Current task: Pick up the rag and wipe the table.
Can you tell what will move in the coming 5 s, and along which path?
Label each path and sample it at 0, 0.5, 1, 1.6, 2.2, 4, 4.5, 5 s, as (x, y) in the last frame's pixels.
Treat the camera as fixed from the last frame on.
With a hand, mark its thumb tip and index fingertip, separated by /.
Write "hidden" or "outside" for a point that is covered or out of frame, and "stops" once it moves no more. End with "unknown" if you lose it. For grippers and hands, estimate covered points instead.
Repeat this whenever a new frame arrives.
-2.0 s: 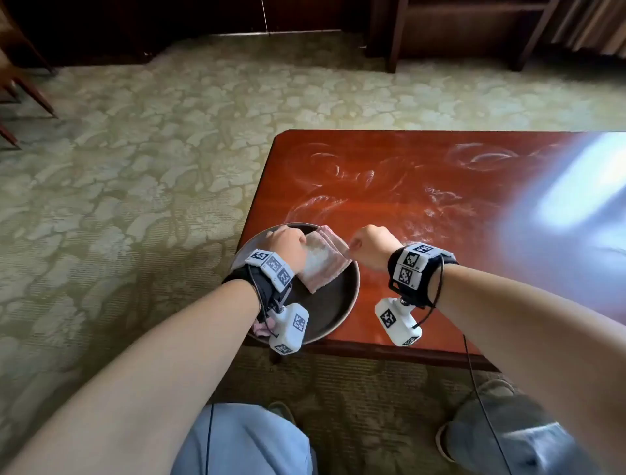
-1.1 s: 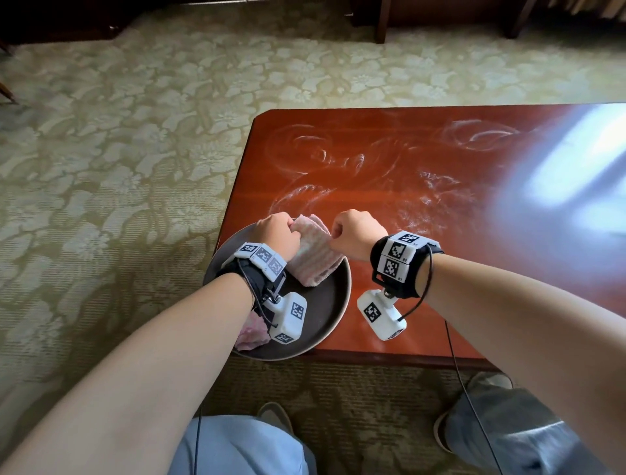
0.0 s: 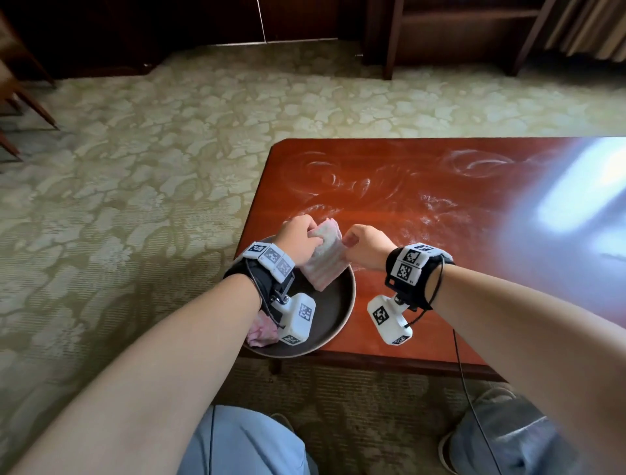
pale pink-white rag: (326, 256) (340, 233) (366, 221) (367, 224) (362, 226) (315, 270) (323, 270) (431, 243)
round dark tray: (291, 295) (291, 295) (291, 295) (291, 295) (291, 295) (291, 292) (293, 289) (348, 246)
folded pink towel: (262, 330) (262, 330) (262, 330) (262, 330) (262, 330) (252, 312) (255, 307) (322, 277)
left hand: (318, 237)/(313, 237) (340, 203)/(335, 196) (345, 203)/(351, 219) (348, 221)/(349, 187) (345, 219)/(346, 226) (230, 306)/(231, 307) (231, 314)/(235, 312) (287, 290)/(296, 276)
right hand: (345, 253)/(342, 244) (334, 230)/(334, 217) (354, 200)/(356, 195) (368, 222)/(364, 214) (368, 224)/(358, 207) (315, 271)/(316, 275) (326, 272)/(324, 275) (429, 247)/(434, 248)

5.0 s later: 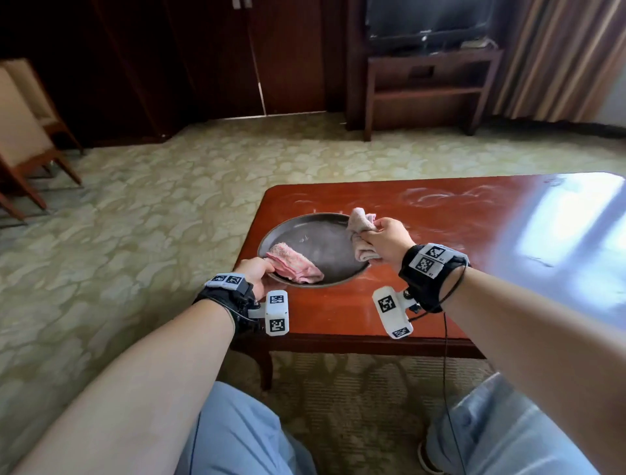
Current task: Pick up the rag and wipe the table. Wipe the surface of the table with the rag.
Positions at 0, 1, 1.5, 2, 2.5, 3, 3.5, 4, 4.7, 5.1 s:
pale pink-white rag: (362, 234) (521, 280) (491, 285) (482, 285) (438, 285) (379, 282) (484, 290) (477, 306) (391, 290) (369, 282)
round dark tray: (315, 249) (478, 217) (447, 214) (432, 215) (392, 208) (367, 212) (436, 213) (431, 223) (372, 222) (374, 215)
folded pink towel: (292, 264) (467, 230) (435, 225) (419, 226) (379, 221) (355, 225) (423, 226) (418, 236) (359, 235) (360, 229)
left hand: (269, 277)/(276, 270) (420, 241)/(428, 236) (400, 236)/(405, 231) (388, 237)/(392, 232) (354, 232)/(361, 226) (333, 236)/(339, 229) (387, 235)/(396, 230) (386, 245)/(392, 238) (339, 244)/(345, 238) (338, 242)/(346, 233)
right hand: (362, 237)/(364, 237) (523, 287)/(528, 278) (504, 296)/(502, 284) (485, 295)/(483, 287) (446, 301)/(441, 286) (387, 302)/(382, 284) (477, 289)/(487, 290) (485, 332)/(486, 309) (394, 310)/(401, 292) (379, 302)/(377, 285)

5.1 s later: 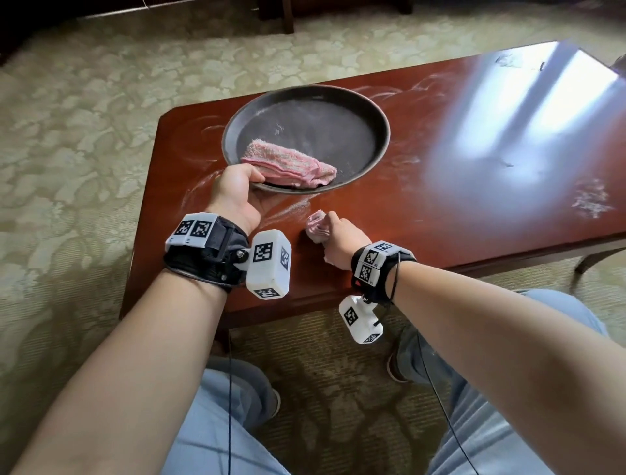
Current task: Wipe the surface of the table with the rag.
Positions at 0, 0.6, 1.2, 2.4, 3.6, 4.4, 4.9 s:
pale pink-white rag: (317, 226) (455, 173) (451, 172) (365, 164) (363, 165) (439, 161) (375, 173)
round dark tray: (306, 138) (404, 99) (385, 104) (333, 87) (342, 90) (359, 82) (328, 97)
folded pink towel: (288, 165) (383, 127) (368, 128) (317, 113) (329, 114) (345, 111) (317, 124)
left hand: (263, 185)/(272, 170) (361, 146)/(368, 133) (349, 143)/(353, 133) (293, 131)/(300, 115) (309, 131)/(316, 119) (326, 131)/(330, 118) (297, 145)/(302, 131)
right hand: (331, 249)/(327, 228) (457, 182)/(460, 176) (456, 186)/(459, 172) (374, 173)/(367, 162) (377, 177)/(371, 165) (451, 183)/(448, 181) (384, 189)/(383, 181)

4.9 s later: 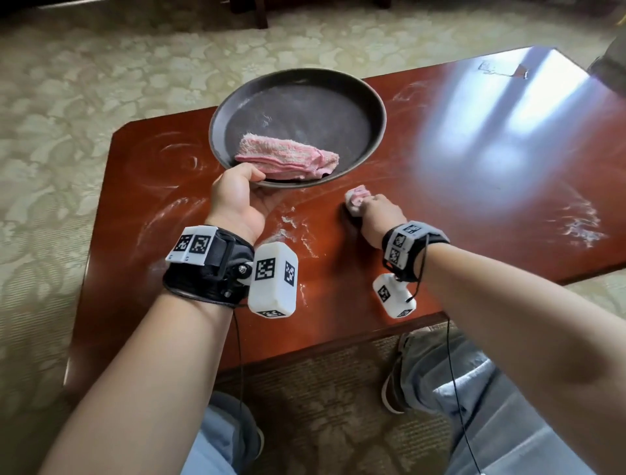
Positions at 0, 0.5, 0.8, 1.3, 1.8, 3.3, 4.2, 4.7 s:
pale pink-white rag: (356, 201) (367, 201) (455, 214) (362, 229) (399, 204) (345, 205) (395, 156) (376, 163)
round dark tray: (297, 126) (319, 129) (368, 130) (320, 142) (311, 137) (268, 134) (294, 101) (272, 107)
folded pink towel: (287, 158) (306, 161) (349, 163) (306, 174) (298, 169) (259, 165) (286, 130) (267, 133)
left hand: (264, 182)/(269, 165) (281, 185)/(289, 168) (325, 189)/(332, 168) (282, 198)/(291, 179) (276, 194)/(283, 176) (234, 190)/(241, 171) (266, 153)/(271, 135) (249, 156)/(254, 138)
right hand: (366, 219)/(365, 209) (379, 220)/(368, 204) (467, 236)/(455, 227) (376, 250)/(377, 238) (408, 230)/(397, 224) (360, 227)/(352, 225) (406, 179)/(400, 178) (390, 181)/(384, 181)

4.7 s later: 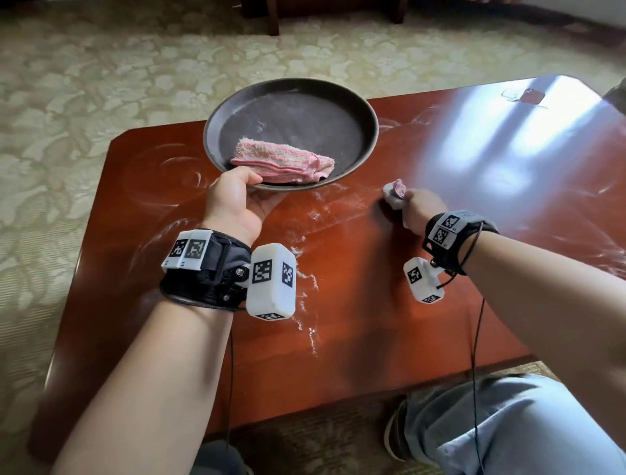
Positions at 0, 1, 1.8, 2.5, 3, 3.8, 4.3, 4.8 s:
pale pink-white rag: (395, 194) (290, 207) (298, 195) (249, 257) (280, 195) (224, 266) (292, 203) (267, 234)
round dark tray: (291, 133) (236, 129) (195, 139) (155, 130) (121, 146) (112, 144) (141, 140) (143, 141)
folded pink towel: (283, 162) (228, 163) (193, 171) (155, 167) (124, 178) (116, 180) (141, 174) (144, 175)
left hand: (261, 185)/(268, 166) (201, 193)/(209, 170) (173, 198)/(174, 174) (128, 200)/(132, 175) (102, 212)/(106, 189) (95, 212)/(97, 188) (119, 207)/(123, 185) (121, 207)/(124, 182)
right hand: (410, 214)/(404, 213) (307, 215)/(294, 216) (313, 200)/(309, 194) (266, 251)/(251, 254) (291, 202)/(282, 198) (240, 258)/(222, 261) (293, 209)/(299, 213) (278, 230)/(269, 228)

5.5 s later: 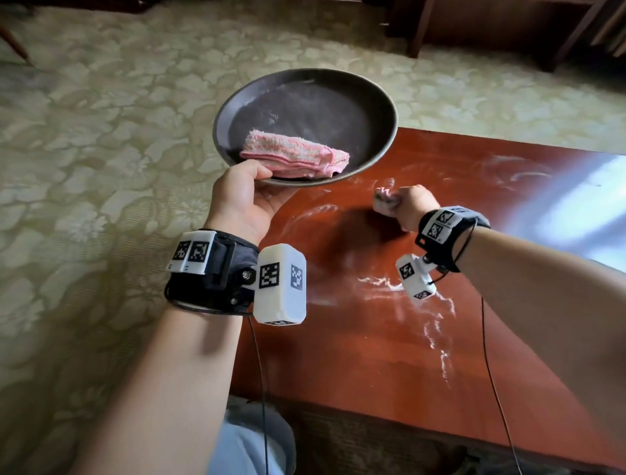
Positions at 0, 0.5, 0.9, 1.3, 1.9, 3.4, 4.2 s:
pale pink-white rag: (385, 202) (346, 208) (337, 266) (352, 202) (308, 226) (288, 258) (268, 207)
round dark tray: (305, 126) (274, 138) (282, 130) (275, 129) (260, 139) (226, 142) (202, 154)
folded pink towel: (294, 156) (266, 165) (274, 160) (267, 157) (254, 167) (222, 172) (198, 182)
left hand: (269, 180)/(275, 160) (245, 190)/(248, 170) (254, 185)/(258, 165) (246, 183)/(250, 164) (234, 192)/(237, 172) (202, 199)/(205, 180) (178, 209)/(183, 191)
right hand: (387, 202)/(387, 206) (358, 206)/(343, 207) (349, 261)/(332, 260) (364, 204)/(354, 205) (319, 223)/(309, 221) (294, 251)/(286, 255) (279, 208)/(265, 201)

